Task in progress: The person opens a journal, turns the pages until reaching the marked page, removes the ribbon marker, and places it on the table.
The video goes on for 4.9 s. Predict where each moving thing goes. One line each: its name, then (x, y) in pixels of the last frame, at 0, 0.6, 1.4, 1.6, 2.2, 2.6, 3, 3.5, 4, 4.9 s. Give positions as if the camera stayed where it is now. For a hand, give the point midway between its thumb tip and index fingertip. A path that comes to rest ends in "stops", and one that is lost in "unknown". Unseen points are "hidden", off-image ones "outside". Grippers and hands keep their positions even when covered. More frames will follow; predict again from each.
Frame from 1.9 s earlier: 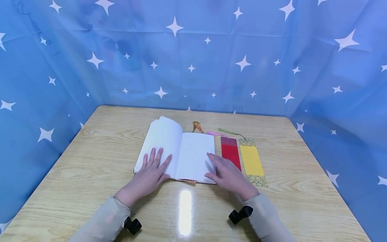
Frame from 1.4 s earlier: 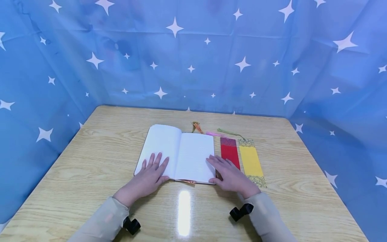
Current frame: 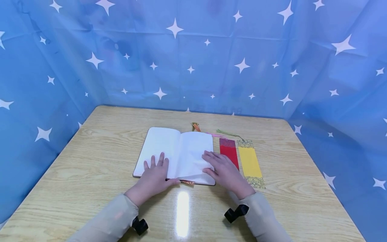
left hand: (178, 170) (180, 165) (179, 160) (171, 158) (167, 158) (167, 163) (167, 167) unknown
right hand: (207, 164) (205, 160) (206, 159) (207, 159) (209, 161) (209, 167) (209, 172) (210, 175) (209, 173) (204, 167)

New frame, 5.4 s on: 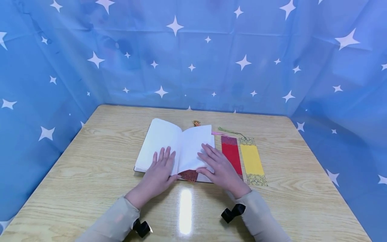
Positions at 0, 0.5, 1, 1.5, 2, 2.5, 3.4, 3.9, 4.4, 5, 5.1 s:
red bookmark with orange tassel: (189, 175) (189, 175) (189, 175) (189, 175) (189, 175) (189, 175) (193, 155) (193, 156) (204, 156) (213, 156) (216, 156)
left hand: (181, 164) (182, 158) (173, 155) (174, 160) (168, 163) (170, 165) stops
right hand: (202, 163) (202, 160) (202, 160) (203, 163) (204, 162) (204, 161) (208, 150) (208, 151) (215, 147) (225, 147) (227, 147)

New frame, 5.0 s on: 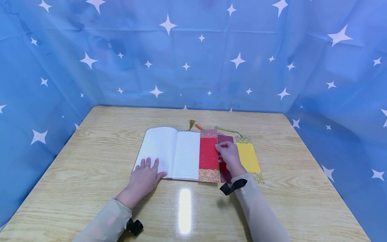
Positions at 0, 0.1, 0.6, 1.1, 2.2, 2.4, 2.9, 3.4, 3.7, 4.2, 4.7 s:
red bookmark with orange tassel: (209, 155) (211, 155) (224, 155) (235, 154) (260, 150) (266, 151) (271, 158) stops
right hand: (221, 146) (223, 146) (237, 145) (248, 143) (274, 140) (279, 142) (283, 149) (281, 152) (277, 149) (260, 144) (237, 148)

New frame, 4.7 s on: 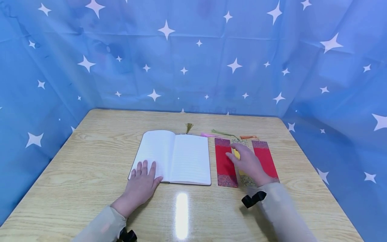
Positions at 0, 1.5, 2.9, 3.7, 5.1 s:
right hand: (233, 151) (203, 170) (195, 159) (198, 154) (205, 170)

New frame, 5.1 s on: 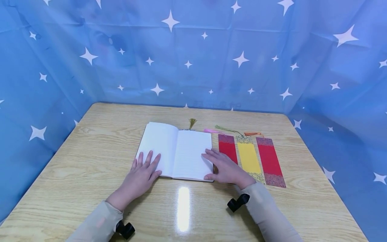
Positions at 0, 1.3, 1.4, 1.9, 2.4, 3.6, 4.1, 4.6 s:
left hand: (165, 164) (166, 166) (166, 166) (169, 166) (172, 164) (174, 158) (167, 157) (159, 157)
right hand: (208, 167) (206, 164) (206, 163) (202, 161) (200, 160) (201, 155) (204, 156) (206, 159)

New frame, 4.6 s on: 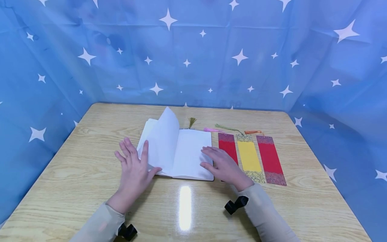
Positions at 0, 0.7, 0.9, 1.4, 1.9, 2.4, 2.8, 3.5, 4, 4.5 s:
left hand: (158, 156) (162, 162) (162, 164) (163, 167) (163, 167) (166, 168) (169, 167) (171, 162) (171, 159) (162, 158)
right hand: (206, 158) (206, 164) (206, 166) (206, 168) (205, 167) (202, 163) (198, 162) (197, 160) (199, 155) (202, 153)

